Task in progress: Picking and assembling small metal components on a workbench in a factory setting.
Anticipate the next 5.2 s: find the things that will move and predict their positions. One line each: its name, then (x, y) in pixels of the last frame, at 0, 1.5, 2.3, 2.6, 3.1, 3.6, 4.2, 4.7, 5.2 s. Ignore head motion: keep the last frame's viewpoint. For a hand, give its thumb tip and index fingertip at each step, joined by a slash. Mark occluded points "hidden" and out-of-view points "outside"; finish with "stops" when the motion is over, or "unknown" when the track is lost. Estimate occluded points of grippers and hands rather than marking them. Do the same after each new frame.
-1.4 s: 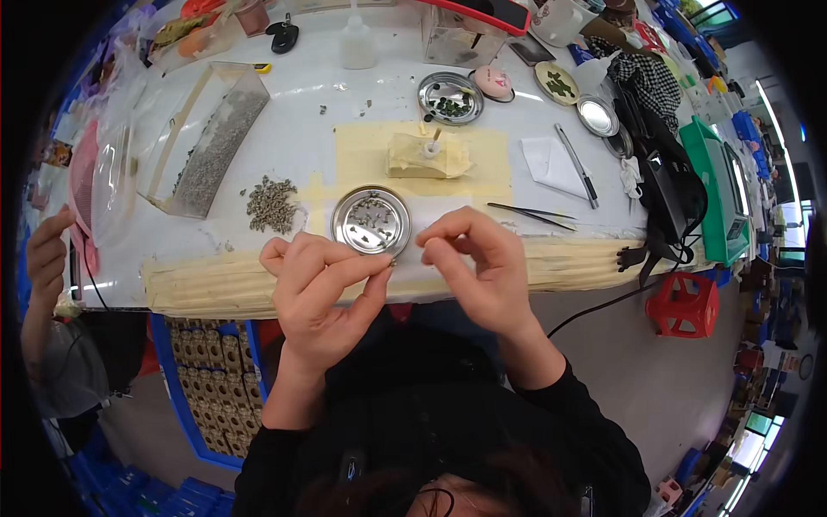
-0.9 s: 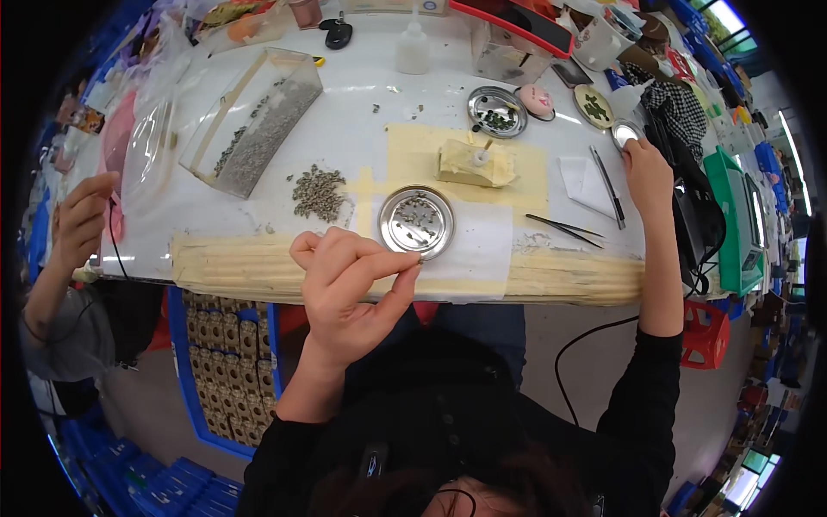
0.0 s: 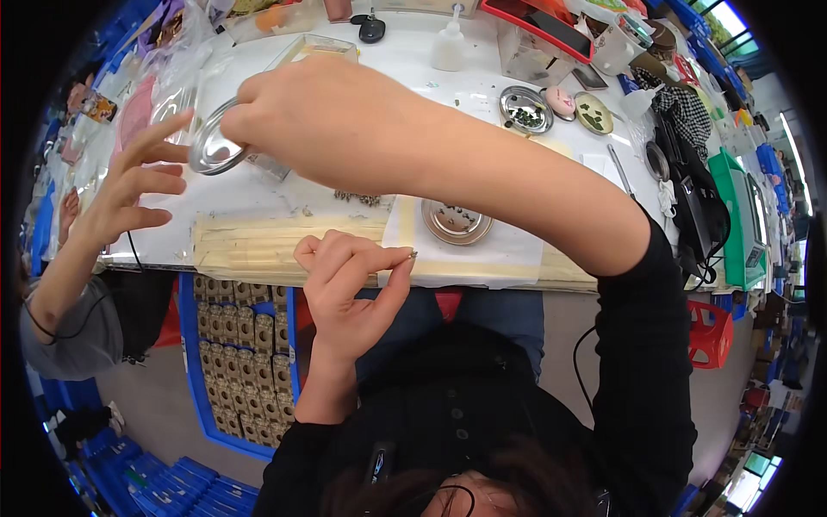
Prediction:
small metal component: (413, 253) (554, 245) (460, 305) (472, 328) (514, 327) (494, 234) (489, 213) (498, 205) (487, 198)
left hand: (402, 265)/(403, 259) (528, 253)/(553, 235) (443, 315)/(452, 308) (453, 337)/(465, 332) (494, 334)/(506, 333) (480, 244)/(490, 232) (473, 226)/(483, 207) (483, 214)/(492, 199) (473, 209)/(478, 196)
right hand: (274, 141)/(265, 138) (560, 245)/(552, 246) (463, 311)/(462, 305) (478, 332)/(472, 328) (519, 333)/(510, 332) (496, 243)/(497, 235) (494, 215)/(487, 216) (558, 161)/(560, 148) (532, 145)/(538, 136)

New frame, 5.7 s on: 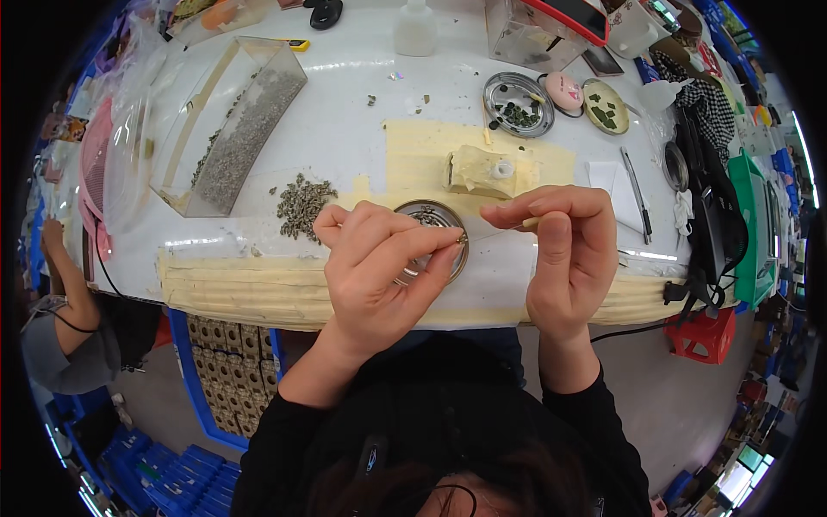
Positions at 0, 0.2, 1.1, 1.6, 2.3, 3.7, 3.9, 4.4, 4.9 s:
thin glue applicator needle with tan handle: (529, 222) (521, 224) (517, 225) (557, 169) (520, 169) stops
right hand: (542, 216)/(534, 203) (539, 218)/(526, 207) (531, 221)/(523, 209) (560, 161)/(569, 166) (465, 253)/(469, 234) (468, 244)/(477, 236) (469, 242)/(479, 238) (468, 239)/(463, 243) (468, 246)/(476, 236)

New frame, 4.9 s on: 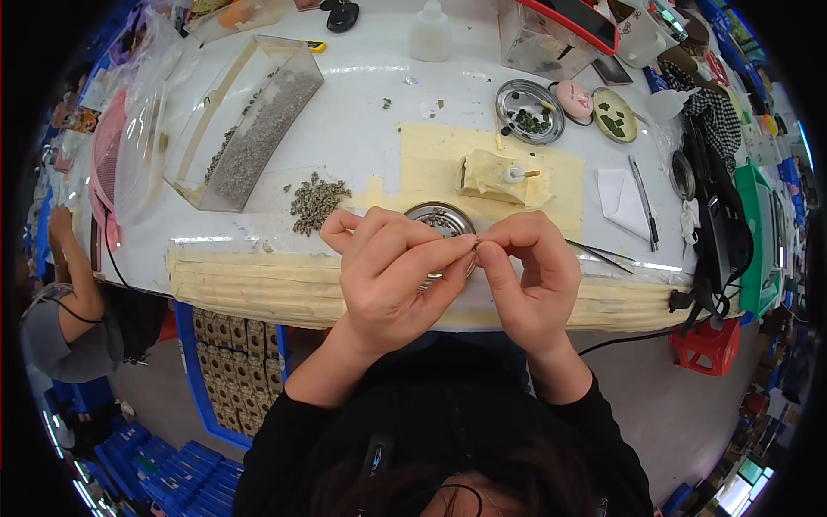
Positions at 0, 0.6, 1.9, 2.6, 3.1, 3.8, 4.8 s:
left hand: (458, 257)/(470, 239) (460, 270)/(471, 248) (460, 267)/(470, 245) (452, 263)/(463, 247) (458, 271)/(468, 253) stops
right hand: (479, 248)/(487, 238) (484, 248)/(478, 246) (486, 244)/(477, 254) (475, 252)/(479, 248) (484, 247)/(476, 251) (487, 247)/(480, 256) (477, 253)/(480, 249)

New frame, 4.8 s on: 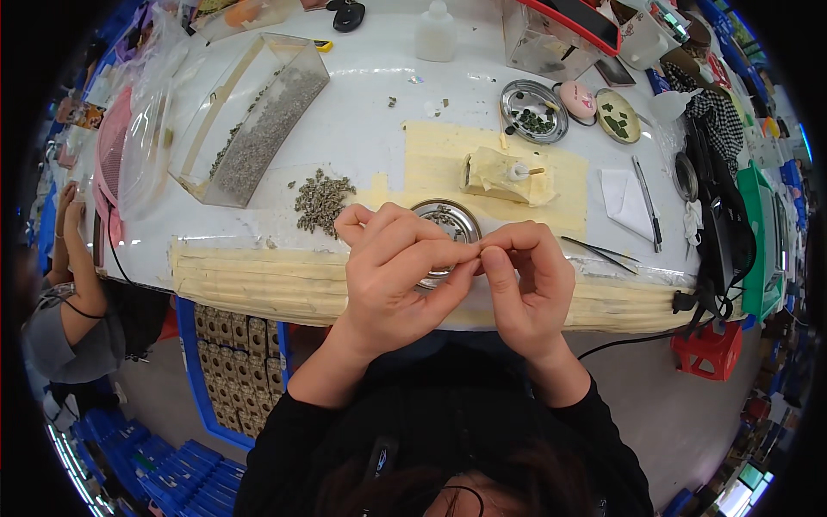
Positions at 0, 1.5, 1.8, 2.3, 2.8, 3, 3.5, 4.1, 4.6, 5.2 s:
right hand: (481, 250)/(485, 247) (493, 244)/(482, 251) (483, 253)/(491, 248) (490, 252)/(495, 239) (490, 250)/(498, 235) (482, 252)/(494, 247) (490, 252)/(480, 245) (484, 252)/(488, 242) (494, 247)/(480, 252) (488, 249)/(485, 241)

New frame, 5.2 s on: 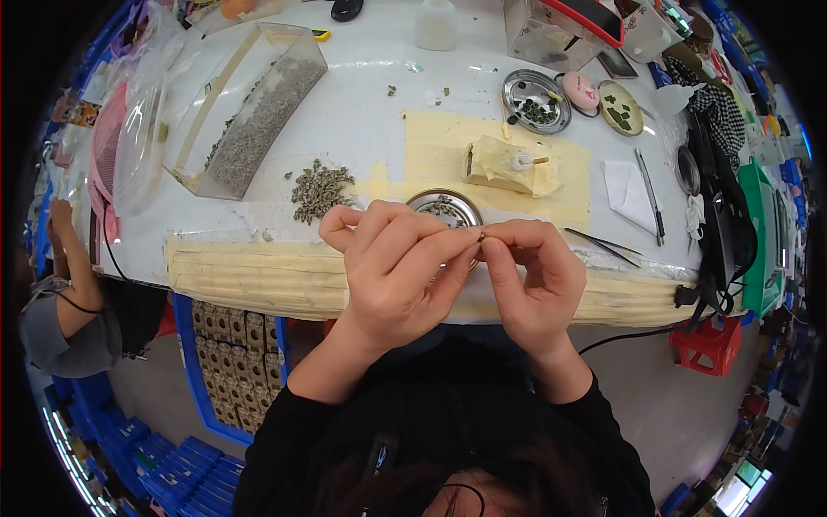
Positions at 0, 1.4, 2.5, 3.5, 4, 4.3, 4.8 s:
small metal component: (481, 237) (484, 242) (478, 235) (396, 224) (335, 188) hidden hidden
left hand: (461, 248)/(470, 236) (460, 249)/(468, 240) (461, 242)/(464, 236) (389, 237)/(389, 228) (332, 203)/(328, 190) (345, 188)/(346, 178) (349, 191)/(352, 181)

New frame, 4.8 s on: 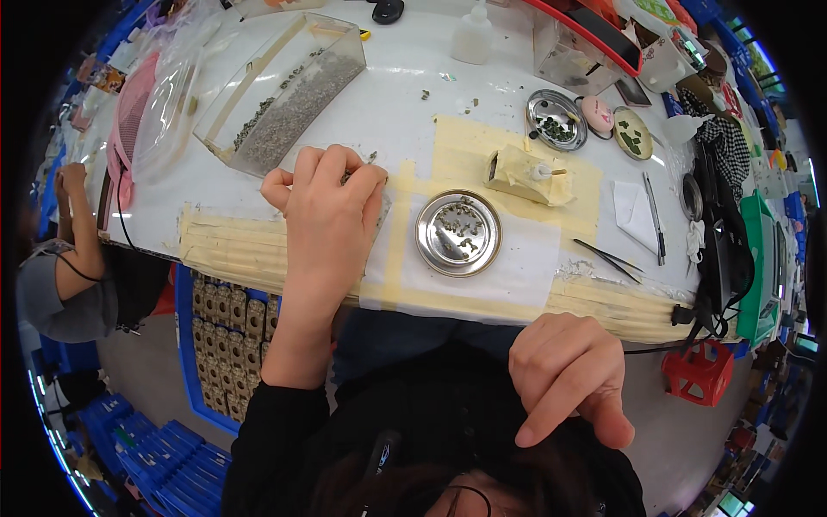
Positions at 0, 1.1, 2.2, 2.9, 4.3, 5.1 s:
small metal component: hidden (486, 250) (491, 243) (478, 233) (479, 245) (453, 241)
left hand: (376, 184)/(380, 174) (470, 257)/(470, 215) (471, 251)/(478, 234) (464, 240)/(470, 229) (459, 255)/(469, 242) (435, 253)/(439, 237)
right hand: (641, 452)/(522, 435) (491, 249)/(495, 232) (499, 253)/(490, 238) (491, 256)/(481, 222) (496, 255)/(488, 239) (605, 483)/(564, 468)

